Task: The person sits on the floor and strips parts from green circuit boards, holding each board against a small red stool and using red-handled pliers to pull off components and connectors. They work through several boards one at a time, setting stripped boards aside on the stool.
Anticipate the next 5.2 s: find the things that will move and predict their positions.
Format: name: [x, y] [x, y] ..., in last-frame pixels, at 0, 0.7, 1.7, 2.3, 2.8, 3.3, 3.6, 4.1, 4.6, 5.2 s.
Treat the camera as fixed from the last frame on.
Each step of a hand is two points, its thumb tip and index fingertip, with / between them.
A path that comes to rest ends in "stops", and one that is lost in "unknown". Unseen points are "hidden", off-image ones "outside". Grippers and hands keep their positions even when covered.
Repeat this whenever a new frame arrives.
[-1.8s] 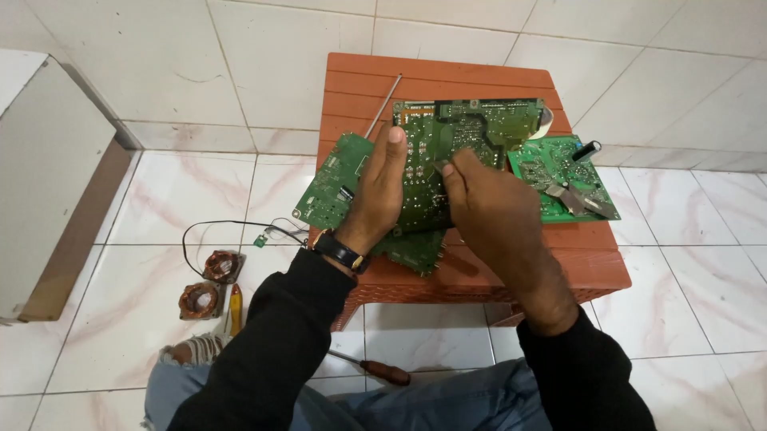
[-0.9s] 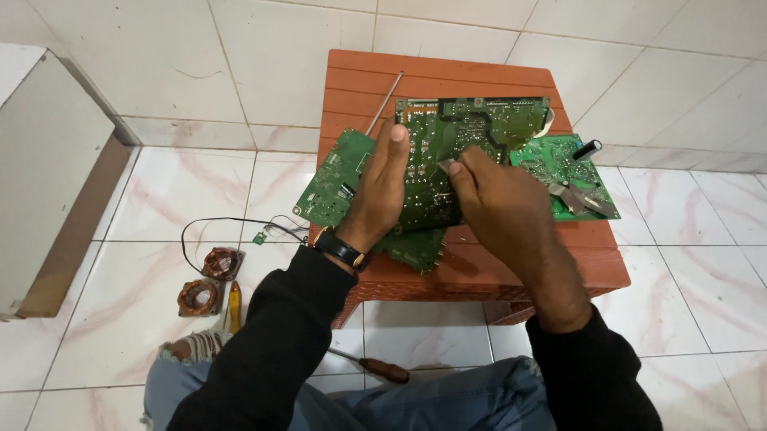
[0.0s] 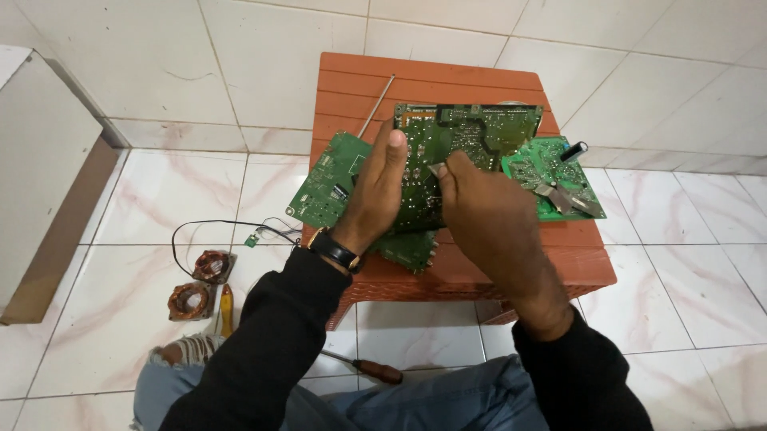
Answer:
red utility knife: [437, 171] [472, 223] [530, 265] [440, 177] [449, 172] [531, 264] [532, 261] [535, 260] [538, 262] [441, 175]
left hand: [393, 137]/[415, 115] [393, 138]/[414, 112] [402, 142]/[417, 107] [400, 140]/[419, 106] [399, 138]/[413, 107] [395, 141]/[411, 109] [395, 141]/[411, 110] [396, 141]/[418, 124] [398, 141]/[419, 135] [396, 146]/[417, 121]
right hand: [445, 167]/[457, 186] [451, 171]/[451, 203] [445, 174]/[457, 195] [439, 178]/[449, 198] [450, 176]/[463, 193] [448, 176]/[459, 192] [446, 176]/[457, 189] [447, 176]/[458, 192] [450, 176]/[461, 192] [442, 184]/[456, 199]

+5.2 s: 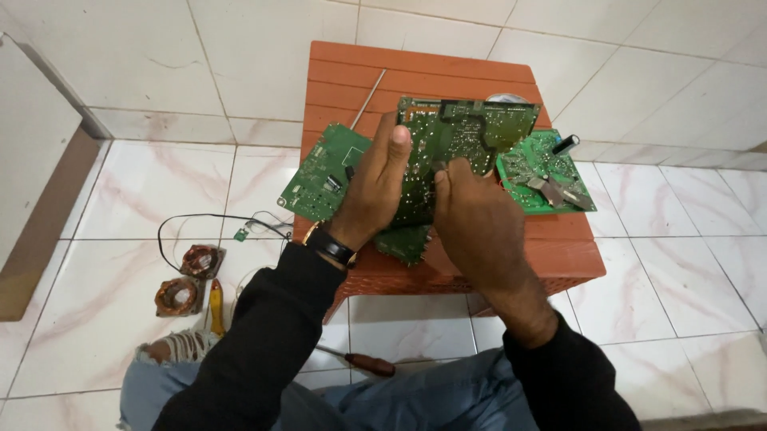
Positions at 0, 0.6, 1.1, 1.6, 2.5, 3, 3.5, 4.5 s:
red utility knife: [440, 166] [453, 235] [464, 243] [451, 207] [454, 247] [433, 181] [438, 180] [447, 179]
left hand: [397, 134]/[417, 110] [400, 134]/[422, 126] [399, 131]/[418, 99] [400, 133]/[426, 125] [405, 136]/[420, 103] [403, 137]/[421, 136] [401, 137]/[419, 134] [410, 139]/[420, 120]
right hand: [441, 176]/[455, 190] [435, 178]/[434, 208] [451, 183]/[438, 206] [433, 200]/[438, 198] [431, 188]/[428, 211] [434, 199]/[440, 202] [453, 208]/[454, 187] [449, 197]/[460, 198]

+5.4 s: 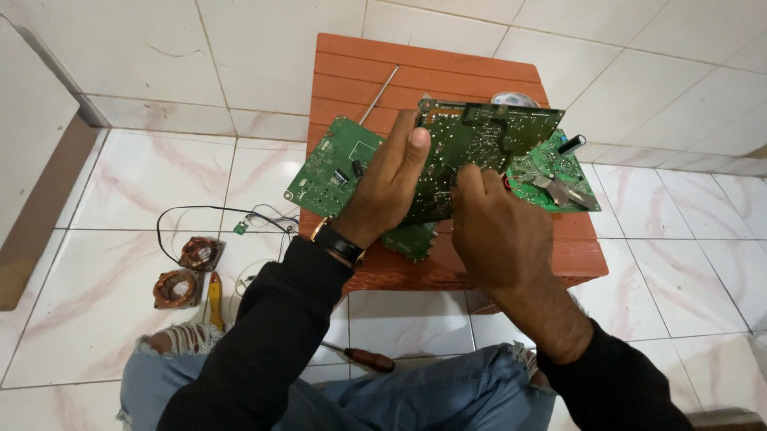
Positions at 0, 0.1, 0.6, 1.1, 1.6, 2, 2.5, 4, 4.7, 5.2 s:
red utility knife: [456, 213] [457, 217] [459, 240] [437, 247] [467, 273] [455, 254] [458, 212] [603, 196] [469, 204] [460, 180]
left hand: [419, 135]/[436, 114] [418, 134]/[440, 114] [420, 132]/[440, 120] [417, 135]/[435, 101] [416, 133]/[444, 112] [410, 131]/[437, 127] [417, 133]/[438, 125] [423, 136]/[441, 122] [417, 136]/[437, 129] [418, 136]/[436, 131]
right hand: [461, 191]/[474, 195] [461, 189]/[471, 194] [443, 189]/[447, 204] [442, 183]/[429, 197] [459, 183]/[459, 189] [470, 198]/[446, 201] [433, 210]/[435, 202] [495, 173]/[481, 172] [455, 198]/[441, 200] [463, 186]/[460, 194]

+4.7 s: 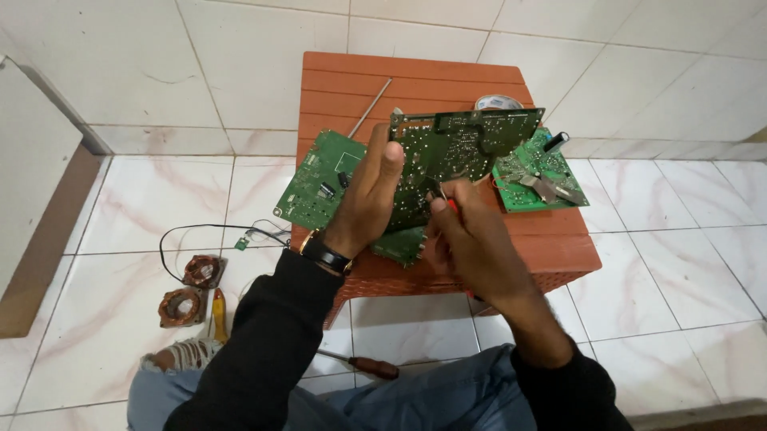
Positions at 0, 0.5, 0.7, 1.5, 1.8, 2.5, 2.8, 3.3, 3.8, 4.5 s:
red utility knife: [451, 210] [442, 186] [439, 185] [427, 254] [421, 252] [433, 263] [480, 264] [498, 259] stops
left hand: [391, 148]/[413, 139] [392, 147]/[413, 141] [391, 150]/[413, 134] [394, 149]/[413, 151] [394, 152]/[415, 144] [388, 147]/[407, 138] [394, 146]/[408, 136] [419, 163]/[402, 112] [424, 169]/[403, 120] [429, 161]/[373, 108]
right hand: [436, 204]/[424, 207] [444, 192]/[443, 200] [441, 193]/[444, 201] [427, 193]/[412, 214] [425, 192]/[406, 210] [434, 198]/[414, 208] [485, 205]/[466, 225] [498, 206]/[486, 224] [494, 208]/[481, 227] [495, 208]/[479, 229]

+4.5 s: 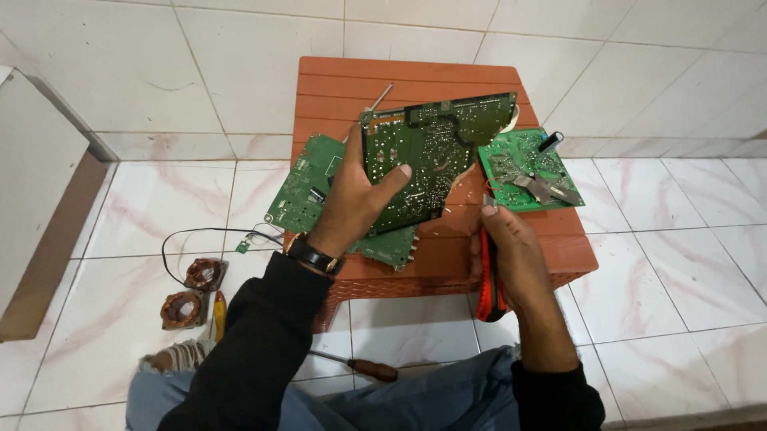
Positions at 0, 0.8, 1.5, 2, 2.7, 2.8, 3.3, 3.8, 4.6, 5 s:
dark green broken circuit board: [425, 157] [433, 159] [428, 158] [442, 124] [406, 143] [398, 137] [414, 129] [423, 118] [437, 156] [445, 162]
red utility knife: [490, 259] [495, 261] [477, 231] [548, 143] [512, 127] [529, 179] [497, 200] [518, 170] [524, 177] [527, 177]
left hand: [418, 163]/[364, 112] [398, 184]/[379, 104] [401, 181]/[391, 127] [347, 142]/[373, 108] [385, 152]/[389, 155] [377, 147]/[382, 130] [315, 136]/[369, 135] [291, 126]/[335, 101] [331, 143]/[368, 143] [357, 171]/[393, 147]
right hand: [490, 209]/[475, 229] [499, 206]/[483, 227] [458, 190]/[464, 187] [501, 127]/[509, 121] [476, 126]/[476, 93] [481, 153]/[505, 131] [473, 152]/[491, 164] [492, 138]/[502, 129] [503, 135]/[515, 124] [510, 137]/[522, 119]

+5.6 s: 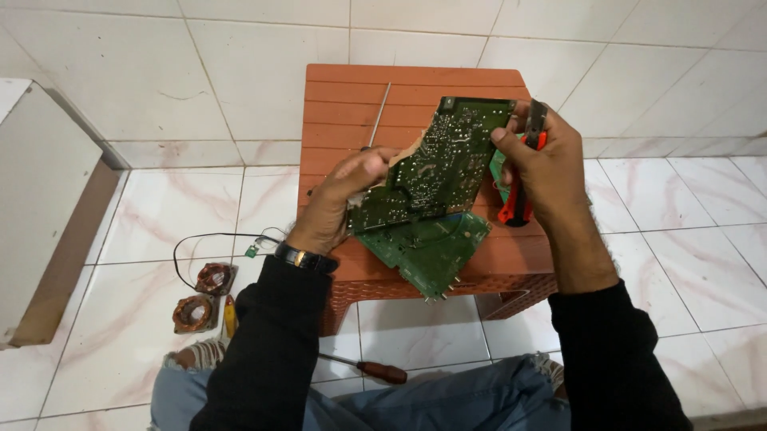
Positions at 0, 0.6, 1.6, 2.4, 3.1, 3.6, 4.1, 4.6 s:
dark green broken circuit board: [439, 170] [429, 175] [424, 168] stops
red utility knife: [525, 168] [503, 243] [443, 247] [437, 249] [438, 260] [439, 258] [445, 256] [453, 259]
left hand: [378, 166]/[399, 149] [390, 210]/[397, 164] [394, 207]/[396, 204] [396, 210]/[397, 204] [397, 209]/[395, 195] [393, 207]/[398, 192] [398, 209]/[399, 195] [396, 216]/[396, 206]
right hand: [499, 135]/[508, 111] [489, 201]/[488, 201] [425, 205]/[421, 227] [420, 198]/[422, 220] [424, 197]/[414, 223] [423, 224]/[415, 213] [423, 216]/[413, 219] [425, 219]/[429, 238]

